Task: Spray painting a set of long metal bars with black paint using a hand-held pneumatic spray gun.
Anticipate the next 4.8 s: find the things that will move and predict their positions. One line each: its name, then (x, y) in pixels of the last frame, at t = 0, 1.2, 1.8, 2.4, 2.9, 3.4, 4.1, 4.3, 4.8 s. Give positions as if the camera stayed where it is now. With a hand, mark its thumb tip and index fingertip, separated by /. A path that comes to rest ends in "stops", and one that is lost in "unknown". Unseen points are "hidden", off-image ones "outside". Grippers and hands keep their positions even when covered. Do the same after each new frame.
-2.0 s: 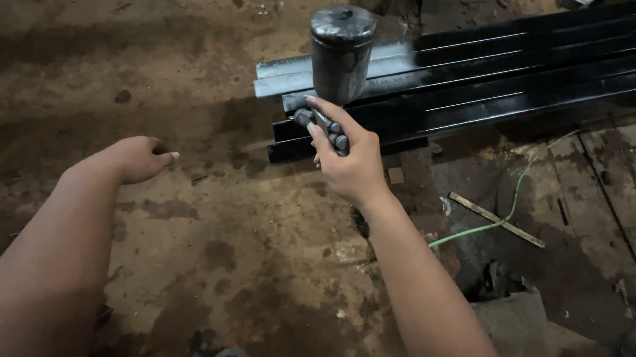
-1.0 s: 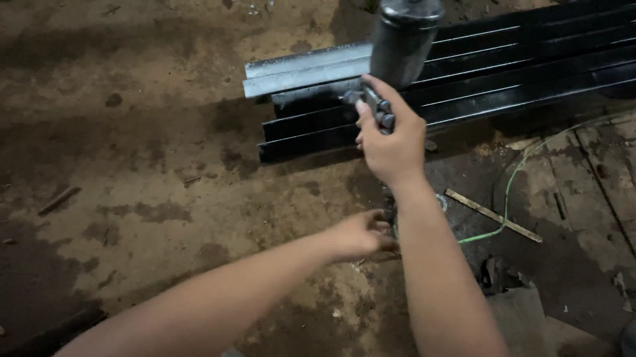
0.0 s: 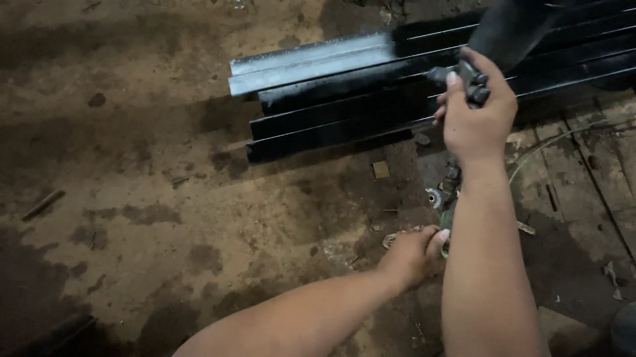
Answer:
metal spray gun with paint cup: (477, 63) (337, 89) (298, 92) (338, 81) (421, 56) (469, 47) (498, 41) (482, 43) (436, 54)
green air hose: (443, 228) (468, 233) (457, 227) (470, 235) (430, 231) (462, 223) (465, 226) (462, 225) (452, 229)
left hand: (446, 233)/(440, 244) (409, 263)/(406, 251) (395, 264)/(389, 245) (406, 256)/(387, 258) (434, 258)/(425, 223) (472, 254)/(455, 219) (471, 255)/(466, 223) (467, 255)/(455, 217) (456, 254)/(444, 222)
right hand: (452, 76)/(459, 52) (321, 106)/(313, 79) (284, 111)/(273, 82) (322, 96)/(316, 70) (403, 65)/(404, 40) (452, 53)/(455, 28) (483, 42)/(488, 25) (465, 45)/(465, 24) (417, 61)/(417, 36)

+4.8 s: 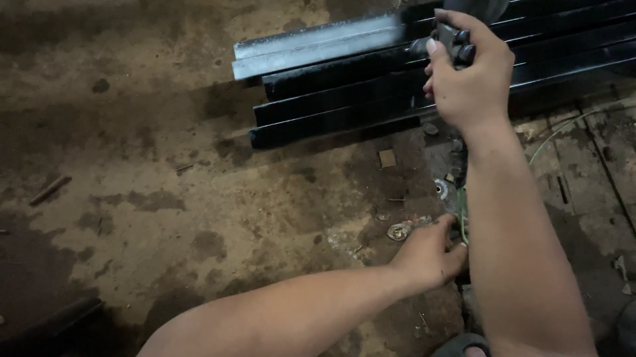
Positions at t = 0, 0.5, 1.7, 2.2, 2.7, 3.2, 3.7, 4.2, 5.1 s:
metal spray gun with paint cup: (452, 35) (411, 46) (309, 58) (302, 55) (320, 56) (356, 50) (408, 40) (453, 36) (380, 50)
green air hose: (463, 220) (447, 220) (491, 220) (483, 215) (493, 220) (410, 206) (434, 209) (450, 211) (425, 205)
left hand: (466, 245)/(453, 213) (462, 247)/(446, 215) (414, 224)/(392, 247) (401, 219)/(391, 245) (409, 218)/(395, 242) (422, 216)/(412, 240) (442, 225)/(431, 209) (457, 231)/(442, 211) (447, 231)/(427, 242)
right hand: (432, 43)/(432, 16) (392, 56)/(389, 29) (295, 71)/(288, 39) (287, 66)/(278, 35) (309, 66)/(301, 38) (344, 58)/(338, 31) (393, 45)/(391, 23) (437, 39)/(437, 25) (368, 56)/(362, 31)

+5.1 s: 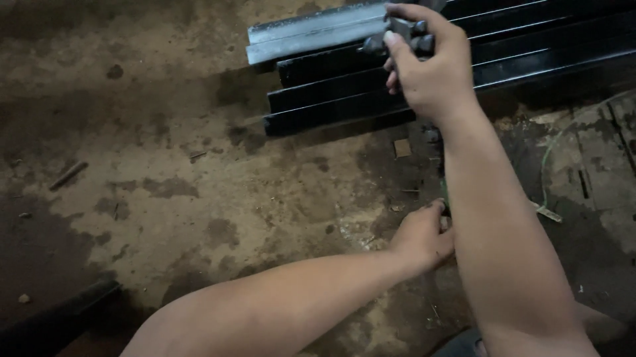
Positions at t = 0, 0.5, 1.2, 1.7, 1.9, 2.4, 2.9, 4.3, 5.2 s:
metal spray gun with paint cup: (403, 30) (341, 38) (313, 37) (407, 14) (448, 6) outside (439, 4) (271, 32) (336, 25)
green air hose: (445, 193) (501, 200) (488, 196) (433, 195) (458, 194) (473, 191) (447, 190) (466, 196) (503, 200)
left hand: (466, 222)/(443, 232) (432, 224)/(429, 214) (419, 220)/(410, 218) (452, 217)/(435, 212) (467, 225)/(452, 191) (486, 224)/(463, 187) (456, 210)/(439, 188) (377, 186)/(374, 225) (405, 182)/(404, 216)
right hand: (390, 36)/(384, 9) (328, 46)/(319, 18) (301, 45)/(293, 18) (392, 17)/(389, 13) (434, 10)/outside outside (421, 11)/outside (260, 42)/(247, 13) (323, 33)/(316, 5)

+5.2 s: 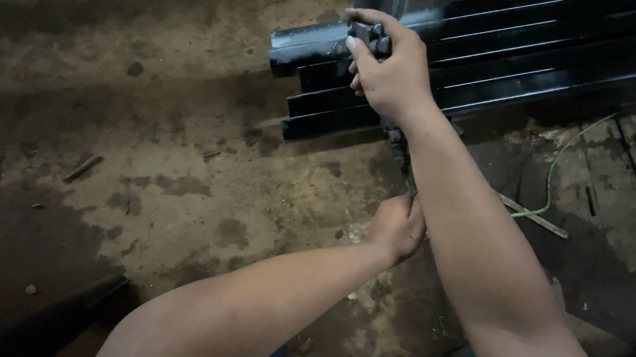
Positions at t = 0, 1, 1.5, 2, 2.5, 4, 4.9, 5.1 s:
metal spray gun with paint cup: (367, 34) (494, 12) (492, 13) (430, 20) (384, 24) (340, 24) (302, 25) (315, 27)
green air hose: (525, 213) (476, 195) (480, 196) (459, 194) (433, 192) (518, 209) (500, 191) (504, 196)
left hand: (423, 190)/(419, 224) (487, 214)/(467, 193) (495, 219)/(478, 196) (468, 214)/(454, 198) (460, 209)/(446, 204) (428, 205)/(424, 207) (416, 199)/(409, 199) (416, 200)/(407, 212)
right hand: (354, 40)/(348, 13) (479, 14)/outside (474, 8)/(469, 18) (416, 24)/(414, 3) (368, 30)/(365, 11) (320, 27)/(320, 18) (287, 26)/(289, 18) (299, 29)/(299, 8)

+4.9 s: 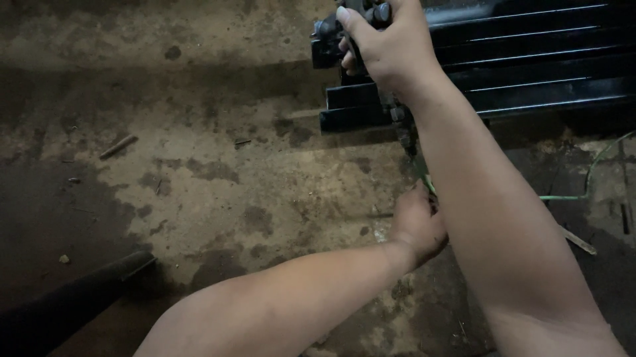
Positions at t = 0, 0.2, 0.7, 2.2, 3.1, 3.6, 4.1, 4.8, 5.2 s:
metal spray gun with paint cup: (360, 13) (371, 16) (436, 15) (567, 91) (457, 22) (401, 22) (389, 16) outside outside
green air hose: (555, 197) (557, 203) (469, 199) (545, 205) (496, 212) (461, 200) (453, 196) (537, 197) (592, 181)
left hand: (454, 200)/(445, 200) (453, 201)/(441, 212) (491, 211)/(477, 210) (570, 234)/(532, 198) (520, 218)/(494, 224) (485, 213)/(464, 215) (478, 214)/(458, 213) (541, 209)/(523, 208) (592, 189)/(562, 196)
right hand: (344, 13)/(346, 5) (355, 18)/outside (420, 12)/(423, 6) (587, 5)/outside (442, 21)/(446, 13) (382, 21)/(386, 26) (369, 18)/(371, 12) outside outside

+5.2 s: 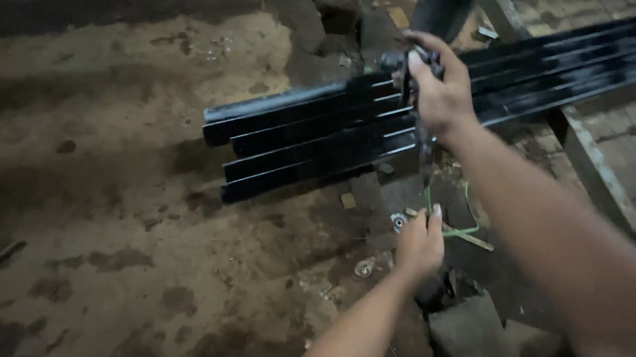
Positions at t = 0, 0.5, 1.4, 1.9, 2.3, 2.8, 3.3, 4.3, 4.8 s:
metal spray gun with paint cup: (421, 55) (388, 73) (295, 89) (238, 97) (231, 95) (267, 88) (326, 83) (388, 77) (339, 82)
green air hose: (429, 203) (396, 210) (353, 215) (328, 214) (324, 212) (343, 212) (373, 215) (409, 214) (392, 214)
left hand: (437, 208)/(427, 214) (403, 214)/(407, 235) (371, 215)/(374, 219) (353, 211)/(353, 221) (350, 208)/(350, 219) (367, 211)/(365, 220) (393, 220)/(389, 230) (417, 224)/(421, 234) (403, 222)/(408, 232)
right hand: (413, 56)/(407, 36) (374, 77)/(375, 58) (280, 94)/(270, 74) (227, 105)/(213, 85) (221, 104)/(208, 84) (255, 96)/(244, 77) (314, 88)/(306, 69) (378, 80)/(376, 63) (328, 88)/(320, 67)

